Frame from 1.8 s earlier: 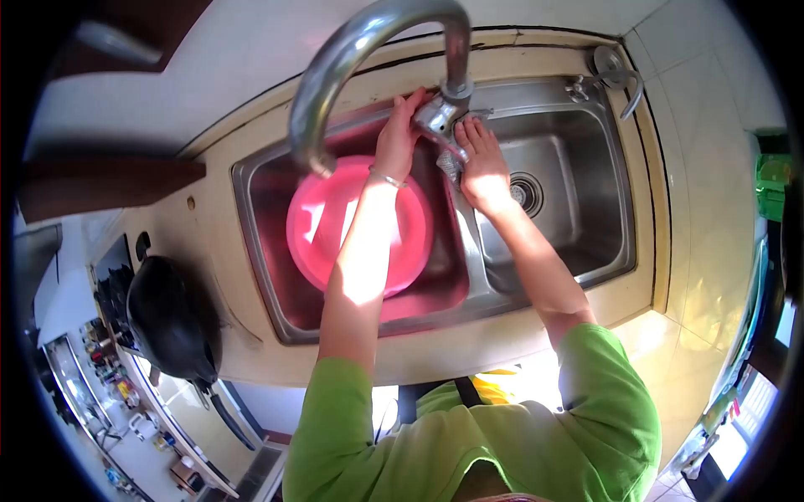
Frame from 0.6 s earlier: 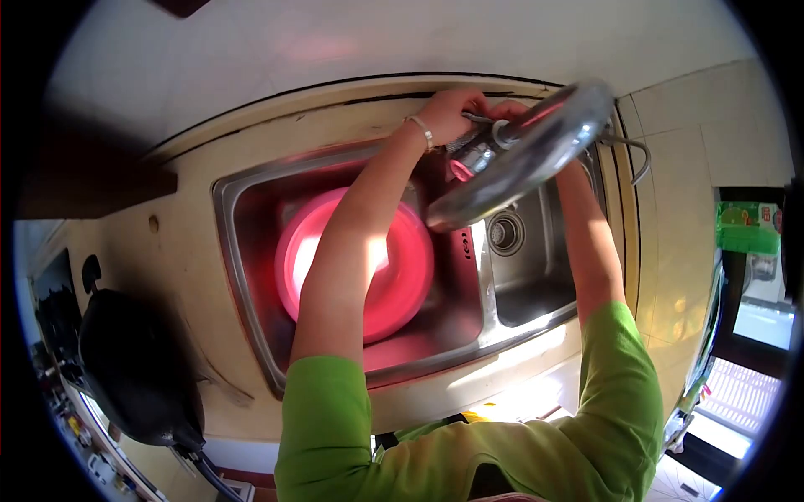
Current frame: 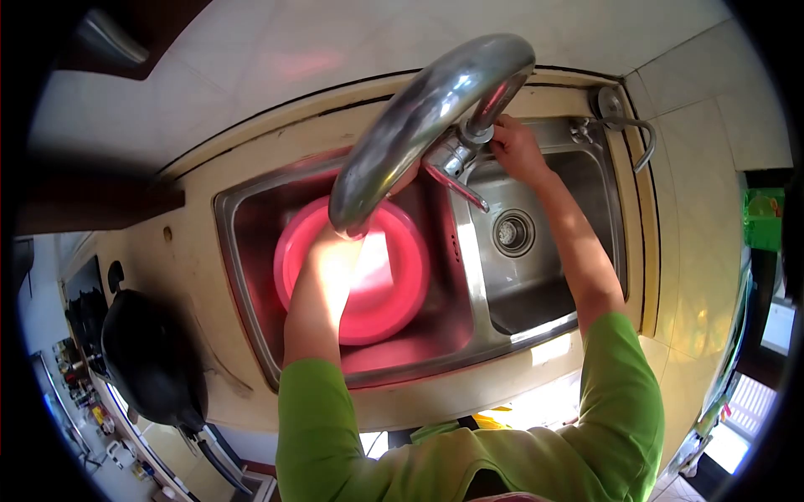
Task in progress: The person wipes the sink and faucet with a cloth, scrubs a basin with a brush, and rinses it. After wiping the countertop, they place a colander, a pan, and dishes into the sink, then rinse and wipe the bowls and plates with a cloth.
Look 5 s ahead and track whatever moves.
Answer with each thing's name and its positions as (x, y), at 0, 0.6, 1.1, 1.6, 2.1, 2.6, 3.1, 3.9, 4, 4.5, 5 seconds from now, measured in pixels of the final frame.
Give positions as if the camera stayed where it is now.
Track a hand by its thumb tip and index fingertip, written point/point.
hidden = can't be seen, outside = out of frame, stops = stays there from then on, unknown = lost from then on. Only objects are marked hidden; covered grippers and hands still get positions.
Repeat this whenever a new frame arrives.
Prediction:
grey cleaning cloth: (485, 149) (409, 147) (413, 140) (417, 142) (462, 206) (462, 242) (465, 230) (481, 305) (483, 322) (467, 282) (479, 342)
left hand: (423, 148)/(429, 146) (426, 181)/(425, 139) (427, 166)/(433, 136) (438, 169)/(432, 163) (459, 229)/(463, 193) (456, 269)/(464, 243) (452, 259)/(463, 224) (460, 326)/(473, 294) (462, 345)/(473, 316) (453, 296)/(470, 280) (463, 358)/(474, 349)
right hand: (493, 140)/(482, 131) (492, 142)/(478, 131) (495, 143)/(483, 134) (494, 146)/(483, 137) (516, 194)/(507, 171) (473, 245)/(474, 226) (469, 234)/(478, 235) (486, 308)/(488, 308) (489, 323)/(490, 322) (479, 279)/(484, 277) (488, 345)/(492, 342)

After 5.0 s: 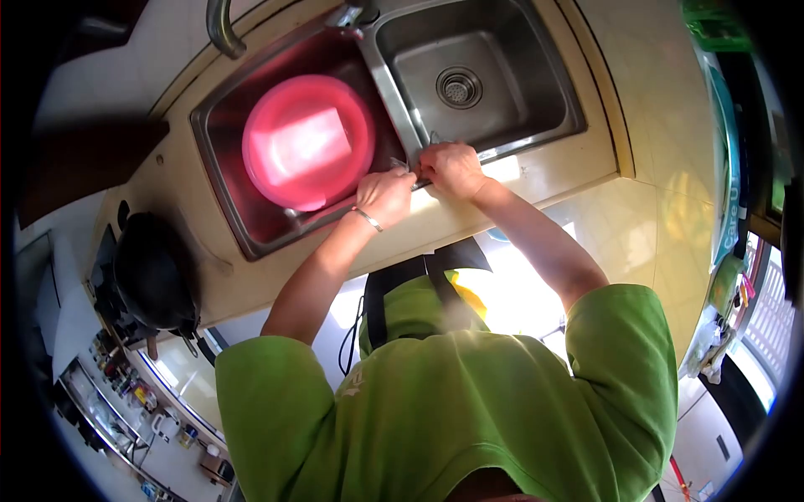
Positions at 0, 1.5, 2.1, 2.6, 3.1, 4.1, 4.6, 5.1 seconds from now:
grey cleaning cloth: (415, 168) (390, 107) (491, 26) (428, 55) (409, 69) (331, 131) stops
pink plastic basin: (308, 142) (308, 145) (305, 153) (305, 156) (314, 144) (317, 125) (326, 127) (326, 127)
left hand: (401, 186)/(413, 178) (253, 121)/(257, 111) (258, 124)/(257, 118) (256, 147)/(256, 142) (250, 166)/(251, 165) (265, 95)/(279, 97) (246, 64)/(254, 58) (261, 52)/(271, 48)
right hand: (425, 171)/(430, 168) (403, 87)/(397, 83) (486, 15)/(488, 16) (437, 42)/(437, 41) (415, 62)/(416, 57) (482, 160)/(502, 158) (402, 48)/(420, 25) (334, 56)/(350, 56)

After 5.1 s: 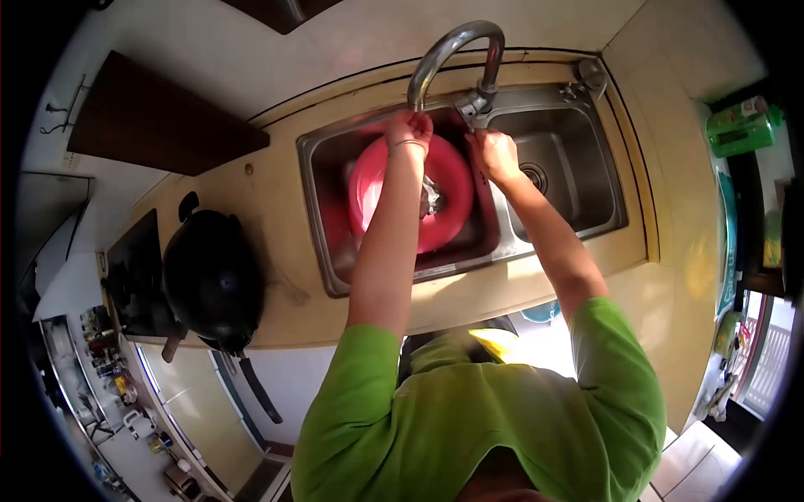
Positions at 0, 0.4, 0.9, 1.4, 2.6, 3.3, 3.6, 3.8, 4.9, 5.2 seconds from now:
grey cleaning cloth: (431, 197) (431, 197) (431, 197) (431, 197) (431, 197) (419, 188) (389, 159) (357, 196) (348, 191) (412, 238)
chrome gooseneck faucet with lever: (479, 103) (476, 96) (476, 96) (487, 61) (479, 97) stops
left hand: (398, 108)/(408, 108) (403, 97)/(424, 98) (395, 120)/(413, 106) (401, 95)/(421, 86) (416, 105)/(423, 111) (354, 199)/(346, 188) (354, 201)/(348, 192) (353, 201)/(344, 194) (341, 195)/(347, 191) (355, 189)/(349, 182)
right hand: (469, 137)/(478, 141) (422, 106)/(416, 99) (429, 127)/(417, 127) (417, 112)/(399, 101) (457, 131)/(461, 116) (428, 197)/(426, 189) (384, 174)/(392, 165) (359, 201)/(362, 199) (361, 207)/(355, 197) (418, 241)/(419, 240)

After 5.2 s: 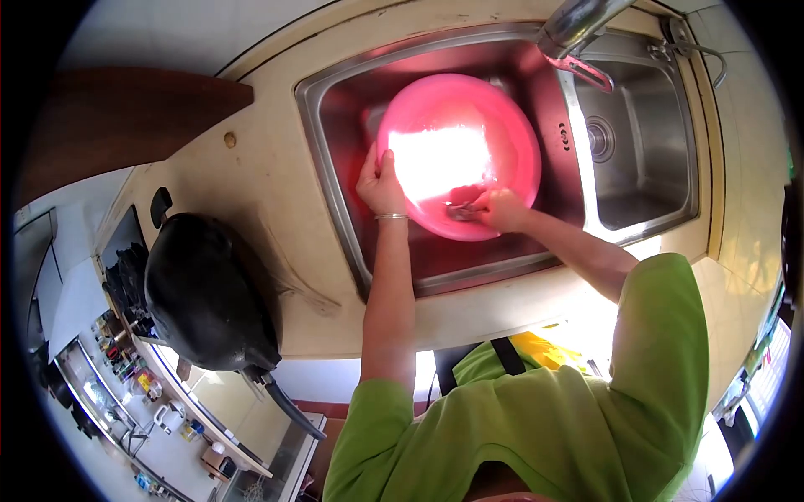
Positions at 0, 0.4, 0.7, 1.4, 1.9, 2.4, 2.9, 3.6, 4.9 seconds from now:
grey cleaning cloth: (465, 210) (460, 111) (400, 161) (484, 219) (555, 185) (540, 203) (525, 220) stops
pink plastic basin: (459, 156) (460, 156) (457, 156) (463, 153) (444, 159) (425, 167) (376, 172) (428, 172) (426, 168)
yellow scrub brush: hidden hidden hidden hidden hidden hidden (422, 173) (455, 167) (448, 168)
left hand: (389, 150)/(378, 140) (391, 156)/(379, 144) (387, 160)/(377, 149) (431, 217)/(435, 211) (453, 230)/(442, 230) (424, 229)/(414, 220) (376, 225)/(366, 213) (427, 194)/(419, 185) (385, 194)/(388, 186)
right hand: (473, 214)/(473, 212) (447, 133)/(449, 124) (400, 168)/(399, 159) (490, 231)/(484, 213) (566, 187)/(566, 172) (470, 172)/(468, 164) (422, 184)/(418, 181) (488, 188)/(469, 160) (474, 189)/(462, 165)

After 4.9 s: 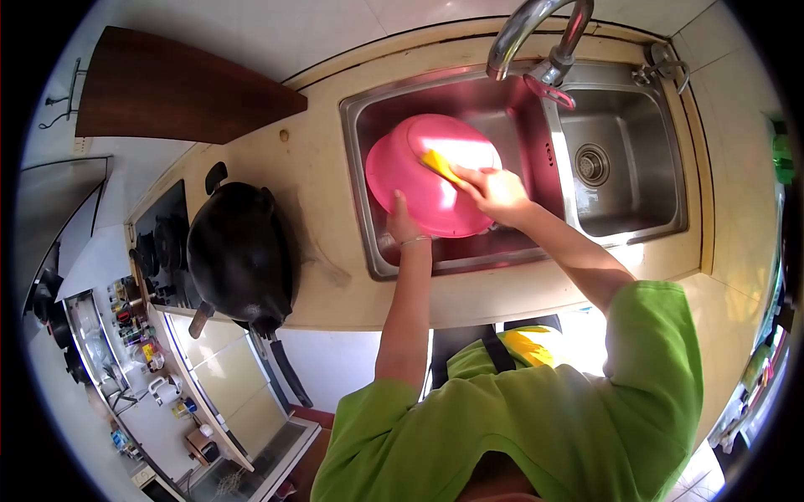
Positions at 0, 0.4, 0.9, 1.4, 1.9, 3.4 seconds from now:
grey cleaning cloth: (505, 214) (505, 214) (505, 214) (480, 132) hidden hidden
pink plastic basin: (433, 176) (436, 177) (404, 171) (428, 163) (504, 147) (469, 187)
yellow scrub brush: (445, 169) (426, 130) (502, 133) (496, 149) stops
left hand: (397, 189)/(402, 186) (396, 191)/(403, 188) (378, 178)/(373, 173) (428, 195)/(418, 181) (469, 85)/(469, 89) (474, 269)/(478, 260)
right hand: (463, 186)/(456, 169) (443, 141)/(438, 132) (505, 142)/(504, 140) (491, 144)/(494, 131) (556, 98)/(556, 94) (540, 112)/(547, 107)

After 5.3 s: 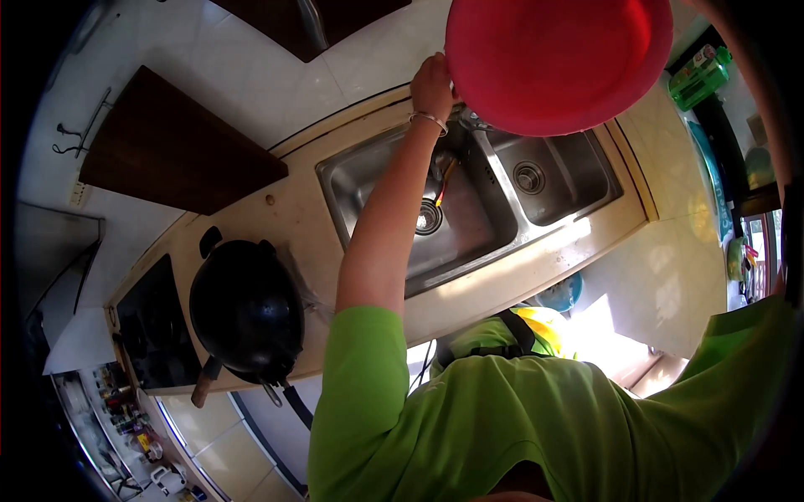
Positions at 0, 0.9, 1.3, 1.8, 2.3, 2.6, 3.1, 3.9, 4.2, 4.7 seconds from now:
pink plastic basin: (558, 50) (608, 149) (600, 159) (604, 133) (599, 116) (598, 73) (587, 59) (537, 181) (544, 187) (501, 234)
chrome gooseneck faucet with lever: (470, 118) (481, 105) (458, 82) (482, 102) (482, 102) (475, 110) stops
left hand: (445, 52)/(455, 65) (490, 68)/(483, 63) (469, 104)/(467, 98) (484, 62)/(475, 59) (469, 63)/(471, 68) (440, 53)/(471, 77) (442, 56)/(467, 78) (500, 201)/(500, 185) (466, 206)/(467, 203) (445, 207)/(441, 200)
right hand: outside (676, 124)/(669, 120) (662, 145)/(656, 137) (670, 109)/(661, 99) (674, 77)/(667, 70) (665, 10)/(661, 12) outside/(666, 3) (515, 119)/(518, 111) (565, 100)/(575, 106) (550, 182)/(547, 185)

